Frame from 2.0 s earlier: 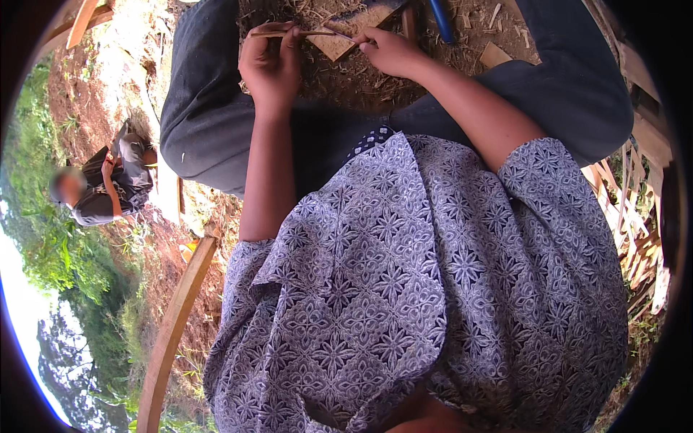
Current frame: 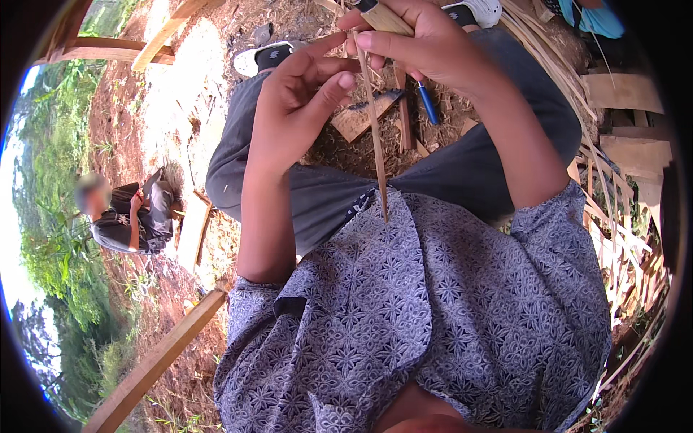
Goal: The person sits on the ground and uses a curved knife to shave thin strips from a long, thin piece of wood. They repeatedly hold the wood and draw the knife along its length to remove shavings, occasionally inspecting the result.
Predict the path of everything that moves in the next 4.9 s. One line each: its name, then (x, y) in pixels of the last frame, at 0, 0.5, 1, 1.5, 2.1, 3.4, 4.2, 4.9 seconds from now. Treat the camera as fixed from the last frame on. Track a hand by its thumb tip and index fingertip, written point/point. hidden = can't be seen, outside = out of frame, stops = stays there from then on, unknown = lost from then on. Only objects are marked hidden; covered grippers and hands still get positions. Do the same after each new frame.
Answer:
thin wooden stick: (374, 124) (347, 98) (323, 98) (330, 102) (331, 100) (331, 106) (336, 114) (337, 118)
curved knife with wooden handle: (368, 6) outside (388, 78) (372, 105) (365, 118) (384, 86) (367, 126) (373, 128)
left hand: (351, 86)/(341, 42) (334, 70)/(329, 33) (310, 94)/(310, 91) (310, 99)/(304, 91) (306, 96)/(304, 93) (314, 101)/(311, 103) (324, 115)/(317, 115) (324, 120)/(316, 118)
right hand: (355, 36)/(347, 30) (389, 7)/(386, 22) (393, 81)/(388, 77) (373, 112)/(365, 96) (365, 119)/(362, 115) (385, 84)/(383, 84) (360, 129)/(361, 125) (363, 130)/(364, 127)

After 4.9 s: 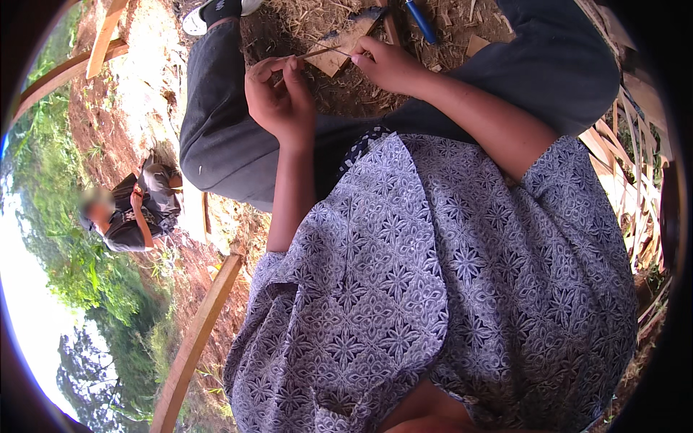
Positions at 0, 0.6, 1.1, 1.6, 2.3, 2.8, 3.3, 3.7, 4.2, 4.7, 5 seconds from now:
curved knife with wooden handle: (352, 56) (312, 63) (322, 65) (334, 63) (336, 64) (342, 61) (338, 65) (319, 67) (337, 62) (355, 61) (333, 66)

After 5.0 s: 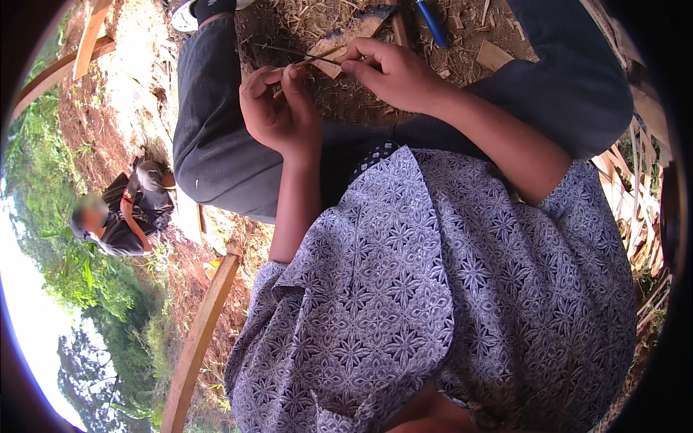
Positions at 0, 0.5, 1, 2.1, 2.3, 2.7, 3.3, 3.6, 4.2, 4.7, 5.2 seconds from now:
curved knife with wooden handle: (337, 63) (318, 67) (320, 64) (336, 61) (352, 59) (352, 58) (318, 63) (349, 58) (322, 65) (340, 60) (369, 57)
right hand: (346, 69)/(350, 67) (340, 71)/(340, 68) (344, 69)/(345, 66) (341, 68)/(343, 63) (345, 64)/(348, 62) (347, 66)/(349, 62) (340, 70)/(342, 66) (354, 65)/(357, 62) (339, 72)/(339, 64) (345, 62)/(348, 59) (360, 64)/(365, 61)

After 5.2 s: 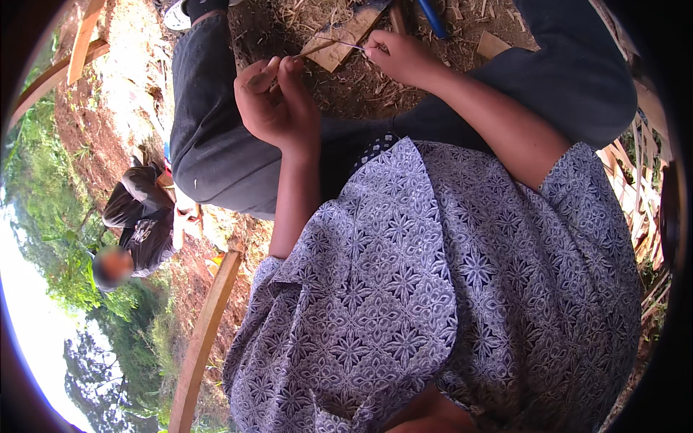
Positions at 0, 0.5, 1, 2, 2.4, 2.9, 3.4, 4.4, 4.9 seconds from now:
thin wooden stick: (299, 56) (299, 59) (301, 61) (302, 62) (304, 59) (302, 60) (292, 52) (293, 40) (294, 40)
curved knife with wooden handle: (363, 50) (358, 50) (337, 54) (326, 58) (341, 54) (323, 58) (334, 47) (345, 37) (339, 38)
left hand: (282, 67)/(274, 70) (285, 66)/(276, 65) (286, 70)/(279, 68) (288, 69)/(283, 66) (286, 67)/(280, 65) (286, 64)/(277, 61) (271, 59)/(265, 59) (270, 42)/(262, 45) (282, 36)/(271, 43)
right hand: (353, 57)/(358, 54) (342, 59)/(345, 56) (338, 61)/(342, 58) (345, 60)/(351, 60) (346, 61)/(348, 60) (349, 55)/(353, 54) (350, 50)/(354, 49) (342, 39)/(345, 38) (334, 39)/(337, 37)

